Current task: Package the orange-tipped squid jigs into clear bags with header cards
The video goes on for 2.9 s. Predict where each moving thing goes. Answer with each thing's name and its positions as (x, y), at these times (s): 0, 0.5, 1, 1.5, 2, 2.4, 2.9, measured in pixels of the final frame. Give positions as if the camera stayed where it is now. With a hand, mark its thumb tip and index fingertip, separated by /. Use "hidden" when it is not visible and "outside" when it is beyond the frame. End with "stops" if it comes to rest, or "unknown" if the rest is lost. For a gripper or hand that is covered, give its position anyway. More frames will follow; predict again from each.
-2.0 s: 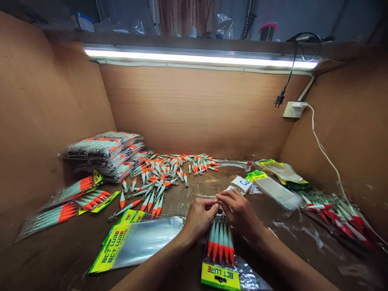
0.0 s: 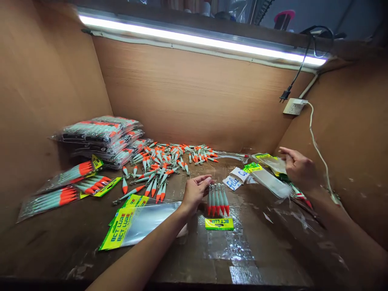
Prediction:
filled squid jig bag with yellow header: (218, 208) (221, 224) (221, 228) (216, 228) (217, 233) (221, 231) (230, 216)
left hand: (213, 178)/(212, 176) (221, 193)/(219, 194) (217, 212)/(219, 194) (213, 213)/(216, 203) (213, 224)/(213, 196) (222, 225)/(216, 204) (216, 197)/(216, 195)
right hand: (282, 153)/(273, 157) (223, 195)/(222, 197) (223, 199)/(221, 202) (228, 207)/(219, 206) (243, 217)/(232, 213) (228, 205)/(226, 208) (242, 191)/(239, 198)

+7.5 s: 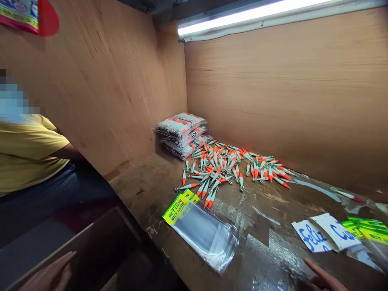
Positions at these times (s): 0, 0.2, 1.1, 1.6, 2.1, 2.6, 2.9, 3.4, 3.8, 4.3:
folded white card with blue lettering: (323, 234) (323, 234) (258, 249) (275, 257) (269, 230) (260, 219) (258, 215) stops
orange-tipped squid jig: hidden hidden hidden (276, 181) (284, 213) (274, 222) (263, 223) (259, 228) (260, 224) (261, 226)
orange-tipped squid jig: hidden hidden hidden hidden hidden hidden hidden hidden (289, 204) (281, 210)

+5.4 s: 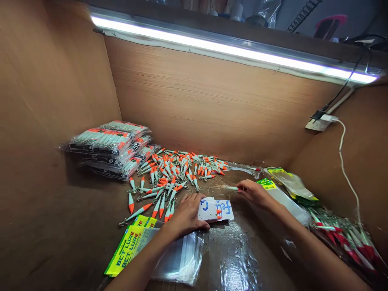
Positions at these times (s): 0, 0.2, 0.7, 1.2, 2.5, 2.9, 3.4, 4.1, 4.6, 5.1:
folded white card with blue lettering: (215, 210) (214, 210) (211, 211) (212, 211) (213, 210) (210, 209) (213, 207) (217, 211) (218, 218) (218, 223)
orange-tipped squid jig: (218, 217) (218, 218) (217, 219) (216, 220) (217, 219) (217, 218) (217, 216) (221, 220) (225, 229) hidden
orange-tipped squid jig: (218, 213) (218, 213) (217, 214) (216, 215) (218, 214) (217, 213) (217, 212) (222, 215) (225, 224) hidden
orange-tipped squid jig: (233, 188) (223, 199) (217, 209) (216, 210) (217, 209) (217, 209) (217, 207) (221, 211) (226, 220) hidden
orange-tipped squid jig: hidden hidden hidden hidden (223, 200) (217, 206) (217, 203) (221, 206) (225, 215) hidden
orange-tipped squid jig: hidden hidden hidden hidden hidden hidden hidden (231, 197) (223, 200) (227, 197)
left hand: (209, 230)/(207, 200) (209, 229)/(207, 199) (209, 231)/(206, 200) (209, 230)/(207, 200) (208, 229)/(207, 199) (209, 228)/(207, 199) (208, 226)/(205, 197) (210, 229)/(208, 199) (214, 238)/(212, 206) (214, 246)/(218, 204)
right hand: (241, 189)/(238, 188) (231, 200)/(228, 199) (219, 211)/(216, 209) (218, 191)/(218, 193) (230, 198)/(231, 197) (215, 206)/(215, 207) (221, 171)/(220, 171) (240, 198)/(236, 196) (222, 209)/(222, 208) (228, 233)/(220, 204)

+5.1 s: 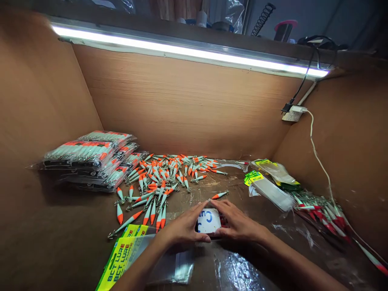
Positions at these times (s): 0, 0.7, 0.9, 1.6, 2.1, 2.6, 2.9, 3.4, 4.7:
folded white card with blue lettering: (209, 221) (227, 216) (230, 218) (236, 218) (217, 237) (217, 239) (218, 237) (215, 236) (224, 225)
clear bag with yellow header card: (156, 259) (156, 259) (159, 256) (171, 252) (176, 254) (174, 247) (176, 246) (179, 238) (193, 229)
left hand: (207, 243)/(208, 202) (170, 222)/(167, 230) (180, 215)/(179, 214) (193, 212)/(190, 218) (199, 220)/(198, 219) (210, 250)/(203, 235) (206, 239)/(207, 241) (204, 257)/(207, 229) (212, 245)/(212, 205)
right hand: (219, 228)/(211, 202) (228, 247)/(226, 241) (239, 235)/(238, 225) (252, 238)/(247, 222) (244, 256)/(231, 241) (236, 255)/(220, 227) (237, 254)/(221, 212) (230, 256)/(216, 226) (239, 247)/(227, 209)

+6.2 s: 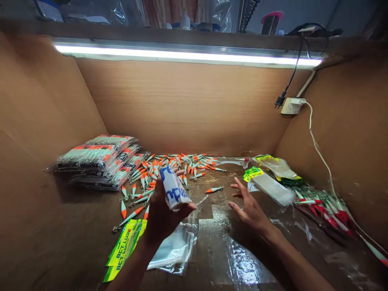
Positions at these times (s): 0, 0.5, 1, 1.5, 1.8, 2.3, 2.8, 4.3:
folded white card with blue lettering: (174, 188) (206, 193) (201, 184) (238, 193) (242, 188) stops
clear bag with yellow header card: (170, 206) (200, 209) (200, 205) (203, 212) (205, 217) (207, 211) (208, 217) (206, 235)
left hand: (198, 201)/(183, 181) (218, 208)/(203, 183) (214, 209)/(192, 180) unknown
right hand: (233, 203)/(237, 179) (226, 204)/(224, 179) (213, 180)/(207, 169) (246, 174)/(246, 166) (216, 207)/(212, 218) (219, 203)/(217, 201) (220, 196)/(216, 197) (212, 195)/(211, 196)

